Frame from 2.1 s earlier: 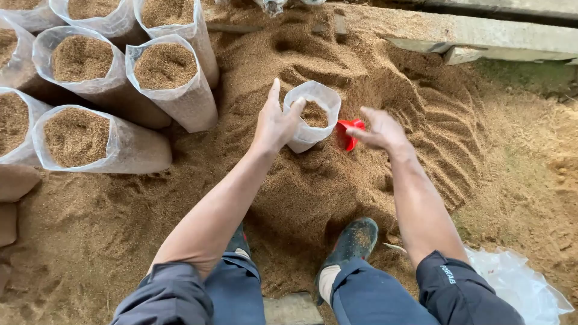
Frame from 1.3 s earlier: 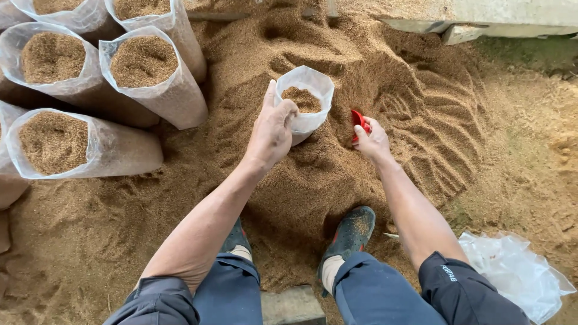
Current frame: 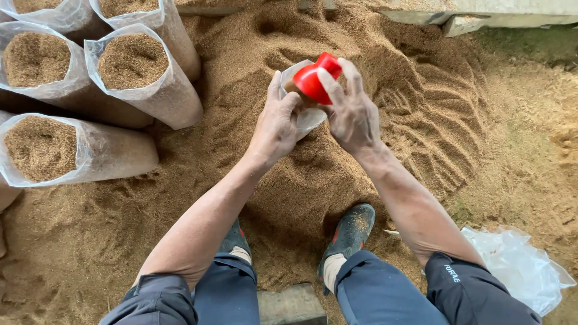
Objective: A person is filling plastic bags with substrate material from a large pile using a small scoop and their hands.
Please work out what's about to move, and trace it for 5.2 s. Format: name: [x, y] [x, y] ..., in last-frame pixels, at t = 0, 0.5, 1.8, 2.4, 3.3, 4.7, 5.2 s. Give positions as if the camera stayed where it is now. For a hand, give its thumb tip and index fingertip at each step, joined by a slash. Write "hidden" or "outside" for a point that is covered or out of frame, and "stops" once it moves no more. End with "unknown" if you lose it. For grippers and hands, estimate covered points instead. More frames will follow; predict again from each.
small red plastic scoop: [317, 79] [366, 92] [353, 109] stops
translucent plastic bag of substrate: [303, 99] [301, 103] [294, 107] [296, 107] [300, 111] [292, 113] [290, 109]
left hand: [302, 96]/[278, 75] [292, 101]/[265, 71] [278, 87]/[275, 70] [280, 86]/[287, 86] [292, 105]/[281, 88] [281, 100]/[260, 88] [284, 103]/[268, 92]
right hand: [331, 93]/[326, 68] [358, 105]/[368, 87] [298, 132]/[302, 129] [294, 135]/[301, 128] [305, 133]/[299, 123] [302, 142]/[298, 119] [301, 117]/[299, 120]

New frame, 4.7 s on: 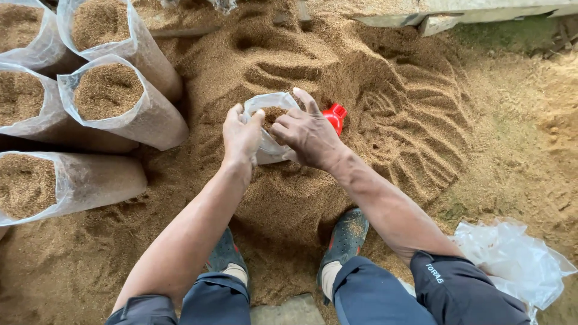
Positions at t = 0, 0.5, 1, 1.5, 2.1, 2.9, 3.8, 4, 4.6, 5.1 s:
small red plastic scoop: [334, 118] [334, 118] [334, 118] [334, 118] [339, 110] [343, 112] [343, 81] [316, 87] [314, 85] [335, 123]
translucent plastic bag of substrate: [272, 126] [270, 123] [271, 120] [274, 124] [274, 125] [276, 127] [287, 117] [287, 120] [277, 122] [276, 123]
left hand: [259, 115]/[239, 105] [263, 118]/[246, 108] [255, 109]/[236, 99] [251, 113]/[244, 100] [253, 118]/[239, 110] [256, 133]/[248, 124] [268, 110]/[270, 95] [268, 108]/[268, 91] [258, 119]/[249, 106] [257, 119]/[243, 101]
right hand: [286, 154]/[278, 132] [282, 130]/[279, 134] [272, 141]/[283, 131] [313, 97]/[316, 93] [331, 116]/[337, 102] [345, 113]/[347, 106] [357, 83]/[346, 80] [322, 89]/[324, 73] [326, 96]/[337, 75] [333, 133]/[343, 116]

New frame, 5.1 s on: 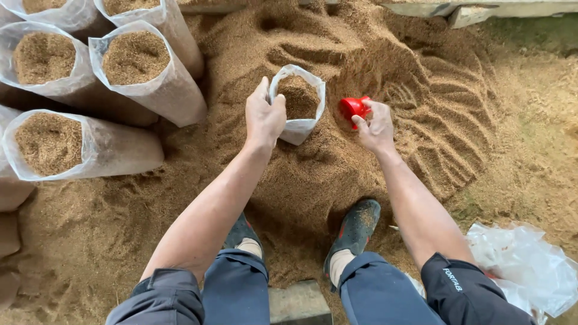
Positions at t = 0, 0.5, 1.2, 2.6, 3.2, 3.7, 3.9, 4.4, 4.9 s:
small red plastic scoop: [355, 109] [372, 93] stops
left hand: [279, 97]/[265, 79] [271, 90]/[271, 77] [283, 91]/[281, 74] [286, 108]/[264, 103] [290, 109]/[267, 102] [277, 100]/[279, 89] [271, 96]/[272, 88] [281, 111]/[280, 91] [279, 117]/[267, 104]
right hand: [352, 119]/[364, 102] [284, 139]/[284, 95] [302, 122]/[297, 124] [310, 113]/[305, 117] [310, 111]/[313, 112] [297, 140]/[291, 103] [301, 150]/[285, 106] [307, 119]/[307, 124] [307, 125]/[306, 122]

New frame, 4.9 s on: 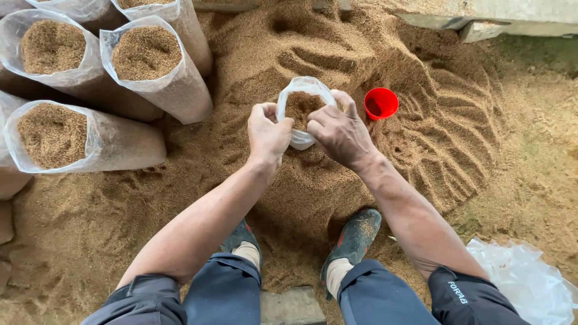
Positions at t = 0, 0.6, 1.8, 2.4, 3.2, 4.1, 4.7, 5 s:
small red plastic scoop: [380, 104] [380, 104] [380, 104] [380, 104] [401, 108] [364, 122] [377, 72] [349, 80]
translucent plastic bag of substrate: [303, 111] [300, 110] [302, 110] [304, 108] [305, 103] [326, 96] [332, 96] [327, 101]
left hand: [288, 124]/[277, 109] [275, 112]/[276, 95] [283, 104]/[279, 92] [276, 95]/[278, 81] [291, 133]/[298, 111] [323, 102]/[307, 69] [343, 119]/[329, 112] [330, 113]/[332, 112]
right hand: [315, 132]/[315, 130] [309, 146]/[304, 128] [316, 127]/[315, 125] [299, 137]/[312, 120] [409, 120]/[416, 105] [365, 125]/[367, 120] [378, 85]/[390, 62] [346, 100]/[360, 73]

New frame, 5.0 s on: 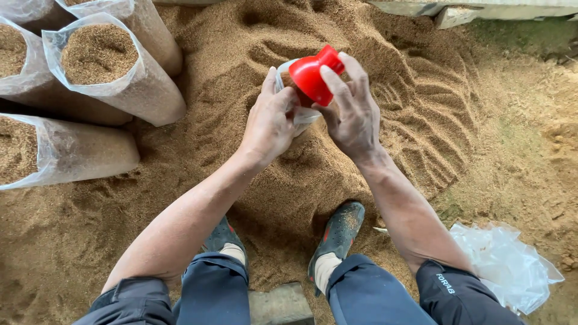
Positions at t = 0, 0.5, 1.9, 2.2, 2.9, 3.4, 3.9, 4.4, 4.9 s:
small red plastic scoop: [316, 76] [354, 102] [344, 117] stops
translucent plastic bag of substrate: [297, 97] [284, 102] [285, 103] [279, 104] stops
left hand: [301, 111]/[304, 109] [261, 127]/[263, 99] [271, 77]/[276, 65] [274, 96]/[254, 78] [261, 77]/[268, 67] [268, 70]/[282, 66] [266, 105]/[253, 91] [260, 82]/[261, 67] [258, 81]/[261, 67]
right hand: [318, 96]/[328, 68] [347, 109]/[366, 96] [287, 132]/[281, 133] [294, 128]/[295, 113] [284, 130]/[262, 103] [291, 122]/[284, 128] [292, 121]/[279, 102] [287, 130]/[266, 96] [291, 135]/[277, 120]

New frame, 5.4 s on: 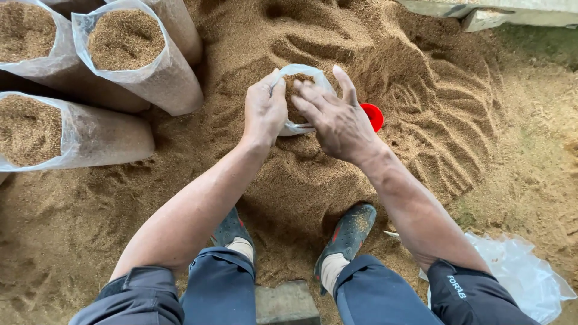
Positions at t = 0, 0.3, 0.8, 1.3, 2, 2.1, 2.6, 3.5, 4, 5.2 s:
small red plastic scoop: [371, 117] [371, 117] [371, 117] [371, 117] [371, 117] [371, 117] [366, 119] [373, 123] [360, 113] [381, 63]
left hand: [280, 80]/[285, 69] [280, 73]/[291, 67] [286, 72]/[295, 64] [285, 91]/[287, 73] [276, 79]/[289, 65] [272, 79]/[280, 67] [291, 92]/[265, 71] [300, 129]/[268, 63] [303, 120]/[287, 58] [310, 110]/[291, 75]
right hand: [323, 114]/[291, 95] [320, 120]/[284, 106] [316, 115]/[294, 105] [318, 116]/[312, 119] [299, 143]/[278, 100] [285, 135]/[286, 93] [372, 124]/[371, 113] [369, 139]/[375, 123] [357, 117]/[358, 115] [372, 88]/[401, 61]

